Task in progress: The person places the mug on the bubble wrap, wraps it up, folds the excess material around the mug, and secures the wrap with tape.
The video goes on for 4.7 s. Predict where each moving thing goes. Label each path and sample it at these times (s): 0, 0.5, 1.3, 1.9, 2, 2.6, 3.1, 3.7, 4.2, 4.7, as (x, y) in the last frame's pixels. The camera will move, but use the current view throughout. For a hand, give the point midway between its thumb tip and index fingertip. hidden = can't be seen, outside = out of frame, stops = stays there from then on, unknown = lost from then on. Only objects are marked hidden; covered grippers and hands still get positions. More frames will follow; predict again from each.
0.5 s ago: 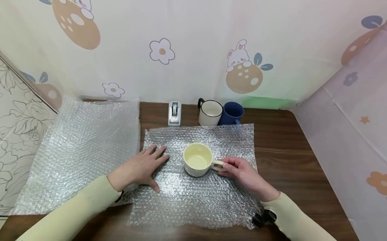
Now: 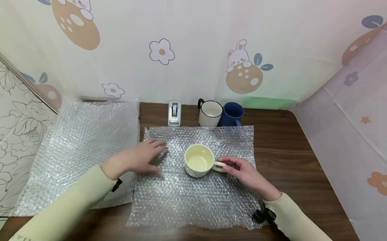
cream mug: (199, 161) (199, 160) (198, 160) (195, 161) (195, 161) (193, 158) stops
left hand: (169, 160) (157, 134) (168, 135) (187, 146) (187, 147) (196, 157) (195, 164) (196, 167) (196, 168) (165, 160)
right hand: (226, 166) (222, 168) (222, 162) (218, 163) (218, 163) (215, 160) (215, 159) (208, 156) (205, 160) (204, 161)

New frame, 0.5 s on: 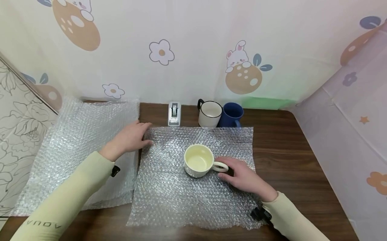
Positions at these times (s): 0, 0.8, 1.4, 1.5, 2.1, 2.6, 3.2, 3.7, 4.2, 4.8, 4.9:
cream mug: (198, 161) (198, 161) (195, 162) (195, 161) (193, 158) stops
left hand: (157, 135) (168, 135) (186, 147) (187, 147) (196, 157) (194, 165) (196, 167) (195, 168) (164, 160) (170, 174) (171, 174)
right hand: (221, 168) (221, 162) (217, 163) (217, 163) (214, 161) (214, 159) (208, 156) (204, 161) stops

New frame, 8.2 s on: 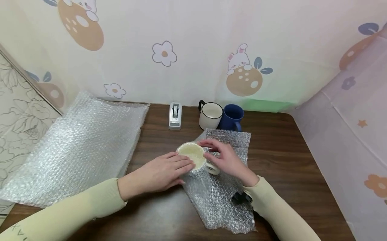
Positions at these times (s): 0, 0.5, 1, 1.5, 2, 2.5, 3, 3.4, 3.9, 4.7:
bubble wrap sheet: (212, 183) (213, 181) (214, 180) (215, 178) (210, 164) (207, 165) (205, 166) (206, 166) (206, 166) (211, 161)
left hand: (195, 175) (197, 175) (198, 175) (199, 172) (201, 174) (201, 176) (196, 163) (197, 167) (199, 171) (200, 171)
right hand: (207, 149) (231, 170) (241, 215) (240, 214) (228, 178) (215, 160) (210, 154) (205, 148) (208, 144) (256, 146)

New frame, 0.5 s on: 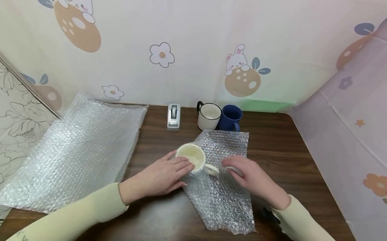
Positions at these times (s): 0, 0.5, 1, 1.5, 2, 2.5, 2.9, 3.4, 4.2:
bubble wrap sheet: (212, 182) (213, 181) (214, 179) (209, 164) (206, 166) (204, 167) (205, 167) (205, 167) (210, 162)
left hand: (197, 176) (197, 176) (198, 173) (200, 175) (200, 177) (194, 164) (196, 168) (198, 172) (199, 172)
right hand: (230, 170) (241, 216) (239, 215) (227, 179) (214, 161) (209, 155) (204, 149) (207, 145) (254, 146)

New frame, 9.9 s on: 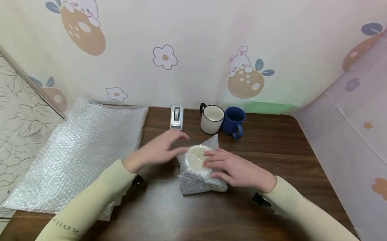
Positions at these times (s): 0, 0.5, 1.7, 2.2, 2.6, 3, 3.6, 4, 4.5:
left hand: (194, 146) (179, 126) (182, 127) (181, 127) (181, 126) (180, 126) (183, 130) (178, 132) (181, 134)

